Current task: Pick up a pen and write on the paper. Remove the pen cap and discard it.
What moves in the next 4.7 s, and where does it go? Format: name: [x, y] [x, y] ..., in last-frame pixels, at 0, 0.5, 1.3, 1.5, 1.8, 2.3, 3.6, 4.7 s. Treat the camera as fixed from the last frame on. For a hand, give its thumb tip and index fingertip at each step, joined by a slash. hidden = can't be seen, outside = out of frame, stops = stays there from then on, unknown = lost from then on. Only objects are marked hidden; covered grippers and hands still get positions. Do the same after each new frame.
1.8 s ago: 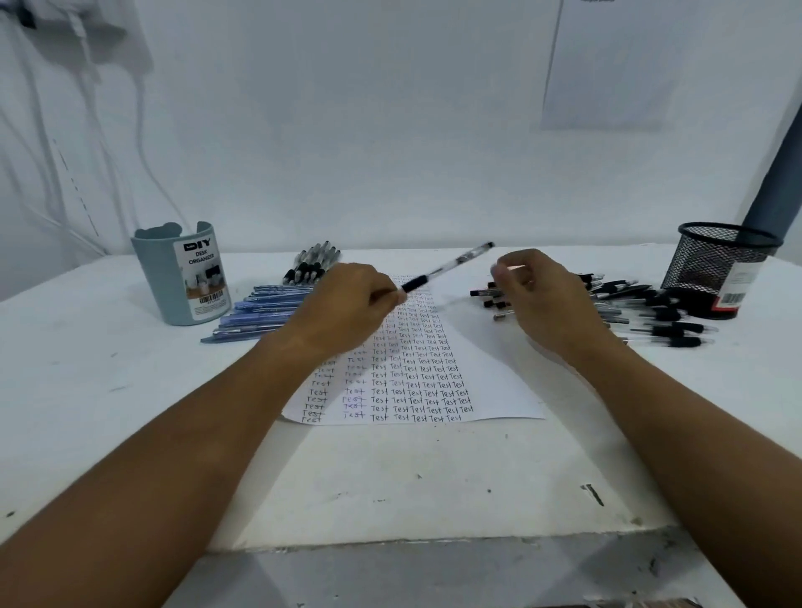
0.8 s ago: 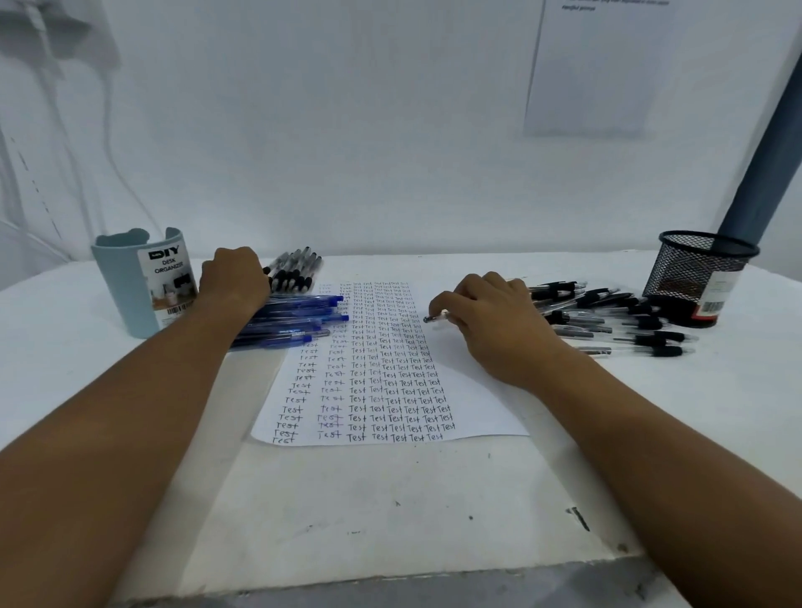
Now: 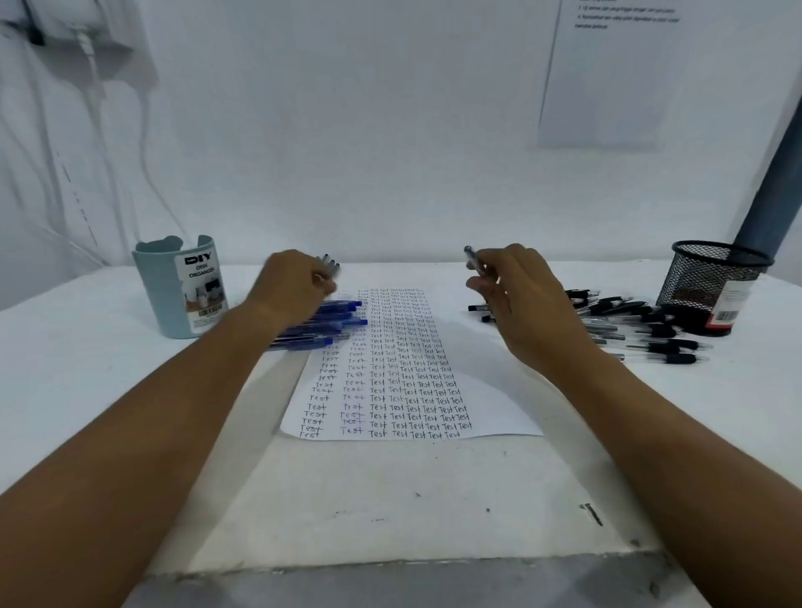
silver pen: [477, 263] [519, 331] [504, 356] [503, 356] [506, 355] [511, 351] [492, 304] outside
left hand: [328, 280]/[330, 278] [413, 356]/[417, 348] [419, 369]/[421, 356] [419, 370]/[422, 357] [420, 370]/[421, 356] [419, 370]/[421, 356] [428, 379]/[427, 359] outside
right hand: [479, 276]/[475, 263] [488, 339]/[498, 339] [470, 408]/[490, 372] [470, 407]/[490, 371] [472, 409]/[489, 372] [476, 405]/[496, 369] [504, 333]/[502, 322] outside

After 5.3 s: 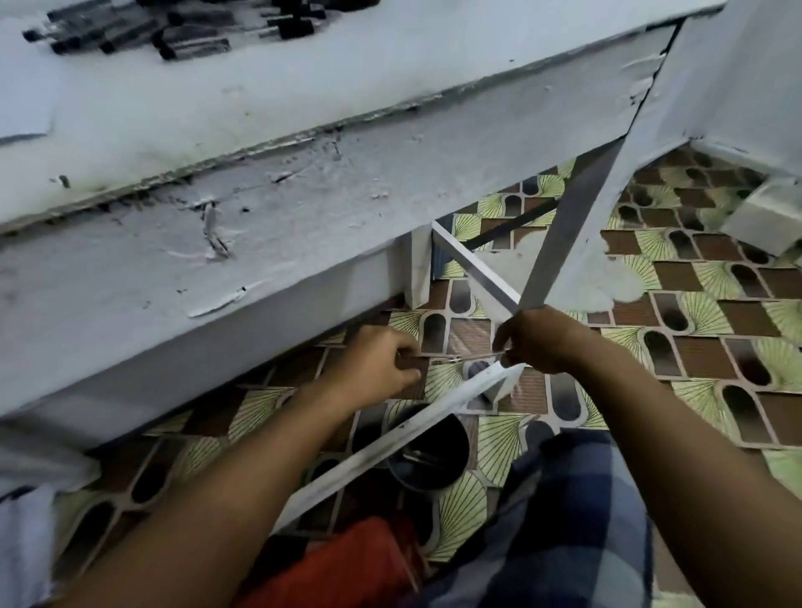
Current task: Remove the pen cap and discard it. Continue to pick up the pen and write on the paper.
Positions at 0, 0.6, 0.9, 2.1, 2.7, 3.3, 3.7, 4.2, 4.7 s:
silver pen: [459, 356] [443, 429] hidden hidden hidden hidden hidden hidden hidden
left hand: [421, 370]/[423, 350] [404, 410]/[404, 388] [403, 398]/[404, 378] [215, 69]/[207, 11] outside outside outside outside outside
right hand: [500, 360]/[491, 349] [467, 420]/[462, 398] [461, 416]/[449, 394] [356, 49]/[321, 20] [220, 33]/[199, 27] outside outside outside outside

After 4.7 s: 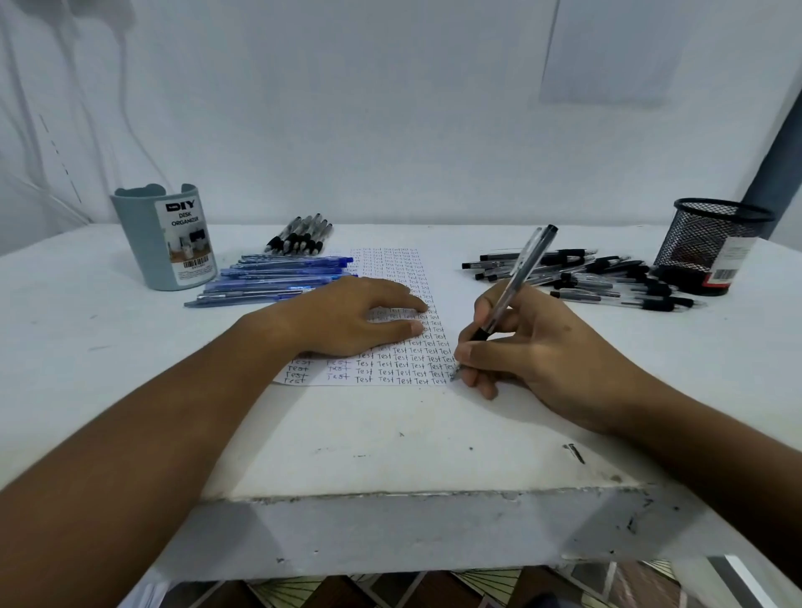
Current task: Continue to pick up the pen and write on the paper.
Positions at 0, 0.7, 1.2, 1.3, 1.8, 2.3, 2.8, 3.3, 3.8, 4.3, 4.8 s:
clear pen with black grip: [505, 300] [506, 300] [506, 299] [506, 299] [508, 303] [507, 252] [465, 228] [457, 230] [430, 234] [288, 225] [239, 230]
left hand: [422, 326]/[430, 307] [424, 328]/[431, 308] [422, 327]/[431, 308] [423, 328]/[432, 307] [422, 326]/[431, 305] [382, 287]/[390, 278] [382, 276]/[384, 269] [397, 277]/[392, 268] [385, 259]/[386, 263] [280, 225]/[276, 243] [262, 226]/[258, 244]
right hand: [463, 354]/[480, 324] [464, 348]/[481, 320] [466, 351]/[483, 323] [465, 353]/[483, 323] [468, 351]/[486, 320] [478, 251]/[481, 268] [466, 204]/[471, 211] [463, 209]/[470, 203] [457, 192]/[463, 202] [501, 262]/[480, 256] [495, 256]/[481, 253]

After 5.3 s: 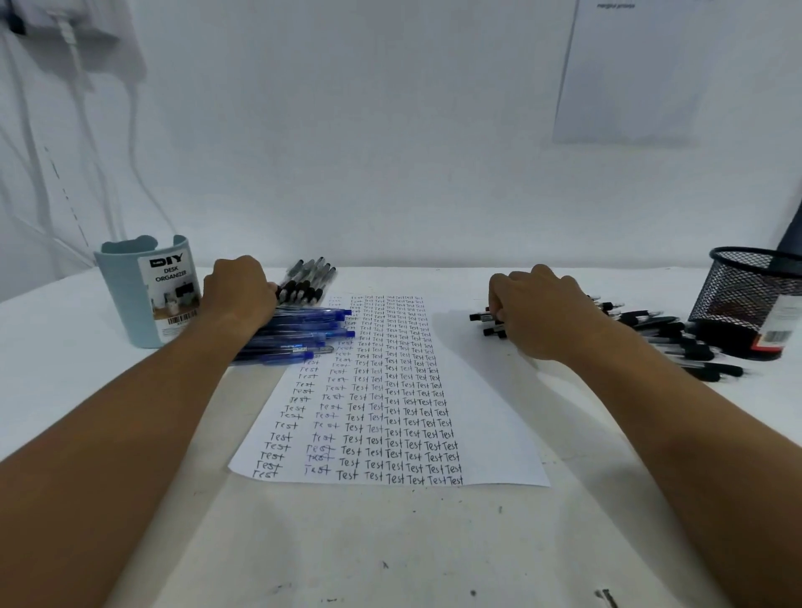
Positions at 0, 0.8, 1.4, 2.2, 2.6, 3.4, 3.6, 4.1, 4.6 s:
clear pen with black grip: [251, 279] [278, 273] [258, 284] stops
clear pen with black grip: hidden [460, 302] [486, 307] [506, 261] [461, 254] stops
left hand: [266, 281]/[255, 291] [262, 295]/[266, 290] [350, 272]/[357, 270] [406, 336]/[404, 326] [402, 335]/[396, 322] stops
right hand: [517, 302]/[501, 296] [492, 313]/[457, 291] [494, 308]/[478, 289] [498, 242]/[505, 220] [441, 271]/[461, 254] [438, 284]/[451, 269] stops

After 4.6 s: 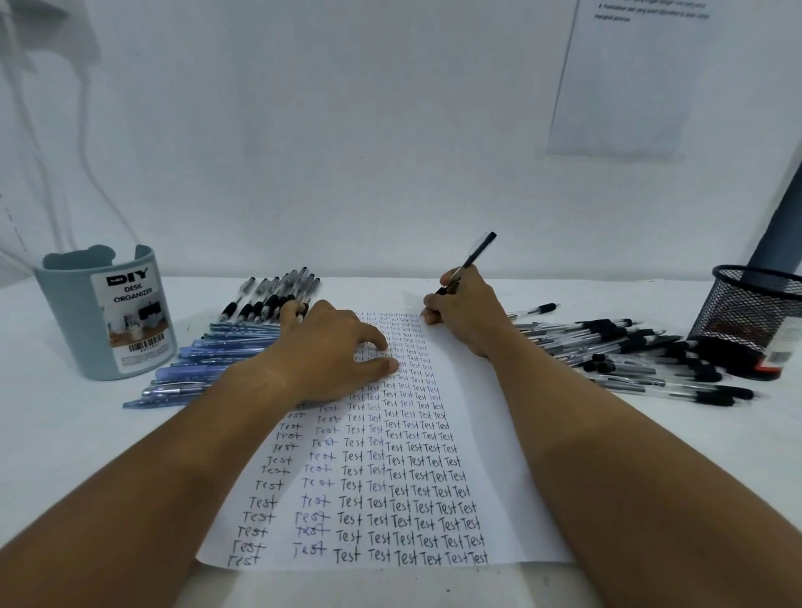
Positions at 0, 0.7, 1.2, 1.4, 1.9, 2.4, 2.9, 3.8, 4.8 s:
clear pen with black grip: [461, 271] [461, 271] [462, 269] [462, 272] [482, 264] [488, 263] [436, 283] hidden hidden
clear pen with black grip: hidden hidden hidden hidden hidden hidden hidden [483, 317] [468, 246]
left hand: [401, 358]/[391, 343] [401, 357]/[391, 342] [401, 358]/[391, 343] [401, 357]/[391, 342] [404, 356]/[391, 341] [398, 340]/[388, 328] [389, 304]/[384, 313] [241, 298]/[232, 316] [338, 297]/[337, 299]
right hand: [432, 300]/[443, 286] [440, 300]/[446, 285] [440, 299]/[446, 284] [440, 300]/[446, 286] [477, 258]/[478, 262] [494, 245]/[496, 252] [437, 258]/[465, 260] [508, 317]/[496, 304] [478, 261]/[461, 225]

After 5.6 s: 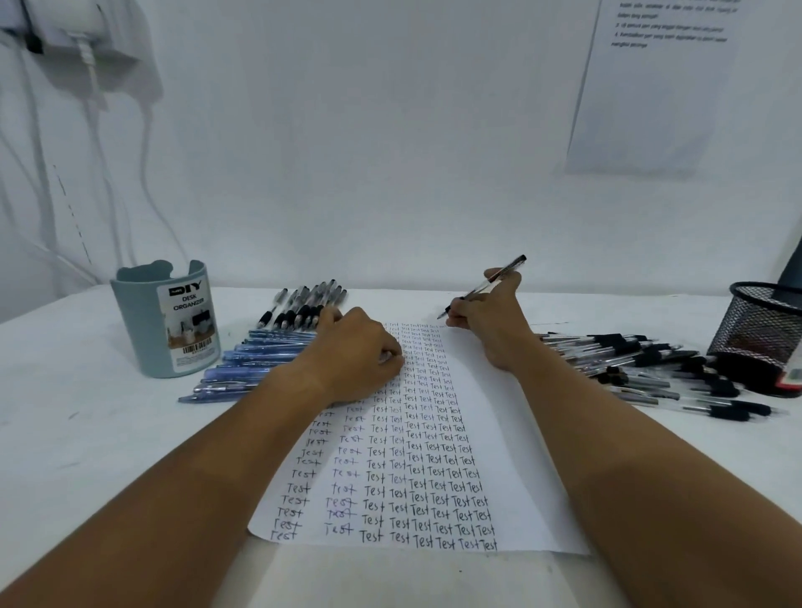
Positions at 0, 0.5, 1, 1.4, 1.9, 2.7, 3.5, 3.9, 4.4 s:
clear pen with black grip: [481, 287] [481, 288] [480, 287] [485, 287] [484, 285] [488, 289] [501, 284] [477, 289] [443, 294]
left hand: [406, 345]/[406, 352] [405, 345]/[405, 351] [405, 345]/[405, 350] [403, 344]/[405, 351] [404, 344]/[406, 349] [405, 345]/[407, 348] [405, 344]/[407, 349] [409, 337]/[402, 318] [395, 312]/[385, 327]
right hand: [461, 300]/[481, 284] [453, 321]/[464, 306] [452, 316]/[459, 305] [455, 316]/[466, 304] [459, 315]/[466, 304] [461, 316]/[470, 303] [514, 268]/[505, 279] [483, 277]/[499, 273] [447, 277]/[468, 276]

